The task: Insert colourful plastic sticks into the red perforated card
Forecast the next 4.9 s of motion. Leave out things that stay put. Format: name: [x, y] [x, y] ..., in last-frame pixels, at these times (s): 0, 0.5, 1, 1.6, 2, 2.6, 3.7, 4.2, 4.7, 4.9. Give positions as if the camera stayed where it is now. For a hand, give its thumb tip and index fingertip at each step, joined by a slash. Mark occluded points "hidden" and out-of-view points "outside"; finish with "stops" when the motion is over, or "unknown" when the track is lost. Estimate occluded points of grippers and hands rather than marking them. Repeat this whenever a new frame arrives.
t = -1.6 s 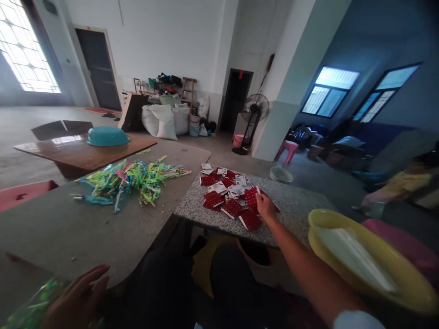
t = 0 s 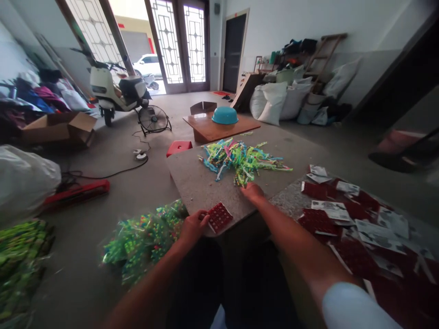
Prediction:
red perforated card: [219, 218] [218, 217] [222, 221] [216, 226] [218, 217] [220, 217] [220, 225] [222, 218] stops
yellow-green plastic stick: [241, 178] [242, 184] [240, 198] [224, 199] [239, 195] [236, 192] [219, 193] [227, 189] [241, 194] [236, 195]
left hand: [208, 215]/[208, 214] [222, 237]/[221, 222] [222, 245]/[228, 229] [219, 249]/[224, 231] [228, 244]/[226, 227] [227, 245]/[223, 220] [226, 242]/[224, 223] [225, 241]/[224, 222] [226, 236]/[227, 222] [222, 234]/[225, 224]
right hand: [241, 189]/[244, 190] [242, 194]/[246, 199] [221, 210]/[222, 216] [213, 213]/[217, 219] [222, 204]/[223, 208] [220, 204]/[222, 209] [214, 206]/[215, 209] [225, 202]/[223, 201] [227, 205]/[225, 203] [225, 205]/[224, 204]

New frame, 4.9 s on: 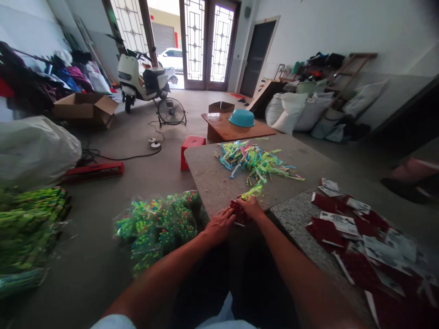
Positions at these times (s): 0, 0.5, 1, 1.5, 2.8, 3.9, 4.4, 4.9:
yellow-green plastic stick: [252, 192] [245, 187] [251, 185] [243, 185] [226, 190] stops
blue plastic stick: hidden hidden hidden hidden [236, 169] [242, 187] [246, 190] [240, 192]
left hand: [234, 226]/[237, 217] [233, 229]/[237, 218] [231, 233]/[235, 220] [234, 231]/[236, 215] [224, 229]/[232, 214] [232, 228]/[236, 213] stops
right hand: [237, 200]/[236, 199] [235, 198]/[235, 200] [237, 195]/[237, 199] [234, 197]/[236, 199] [240, 160]/[238, 160] [229, 203]/[230, 205] [227, 200]/[231, 204] [225, 202]/[229, 205]

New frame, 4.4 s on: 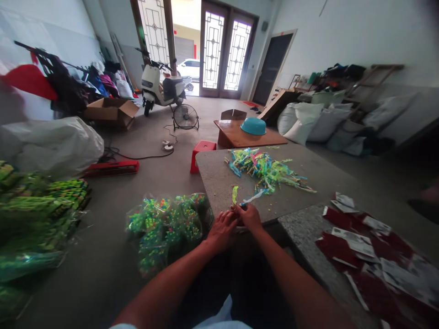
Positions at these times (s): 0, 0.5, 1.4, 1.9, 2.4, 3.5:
blue plastic stick: [254, 197] [248, 198] [255, 199] [241, 199] [238, 197] [237, 197]

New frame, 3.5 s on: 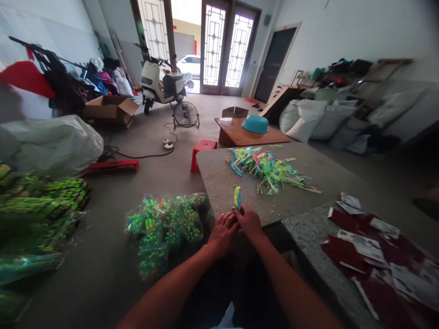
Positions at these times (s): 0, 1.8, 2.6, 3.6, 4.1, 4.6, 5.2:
pink plastic stick: hidden [260, 168] [255, 199] [249, 195] stops
pale green plastic stick: hidden hidden hidden hidden hidden [271, 172] [284, 204]
right hand: [236, 210]/[237, 213] [258, 173]/[258, 177] [240, 216]/[238, 215] [260, 188]/[262, 190] [260, 185]/[260, 190] [261, 178]/[260, 180] [261, 203]/[263, 208]

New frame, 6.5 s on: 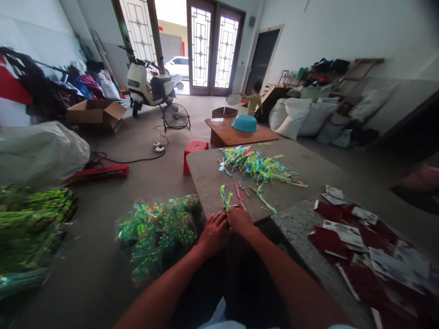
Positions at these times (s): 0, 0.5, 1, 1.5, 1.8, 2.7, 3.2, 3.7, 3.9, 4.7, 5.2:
pink plastic stick: [239, 194] [239, 194] [239, 194] [239, 194] [239, 194] [248, 196] [249, 202] [251, 204] [248, 206] [241, 202] [235, 204]

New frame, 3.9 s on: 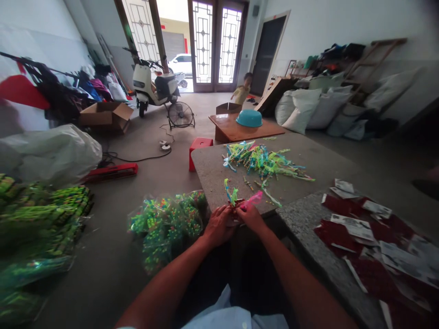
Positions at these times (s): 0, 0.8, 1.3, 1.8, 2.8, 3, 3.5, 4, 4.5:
red perforated card: [235, 216] [234, 216] [233, 217] [234, 217] [239, 211] [240, 212] [240, 213] [240, 212] [241, 209]
pink plastic stick: [252, 199] [245, 196] [239, 198] [238, 197] [252, 188] [246, 183] [235, 186] [231, 185] [232, 188]
pale green plastic stick: [271, 196] [271, 196] [271, 196] [271, 196] [271, 196] [271, 196] [271, 196] [271, 196] [263, 180]
right hand: [236, 208]/[236, 209] [234, 208]/[235, 211] [233, 209]/[236, 211] [232, 209]/[235, 211] [239, 197]/[239, 200] [234, 196]/[236, 198] [233, 198]/[235, 198] [233, 199]/[233, 199] [261, 181]/[260, 182]

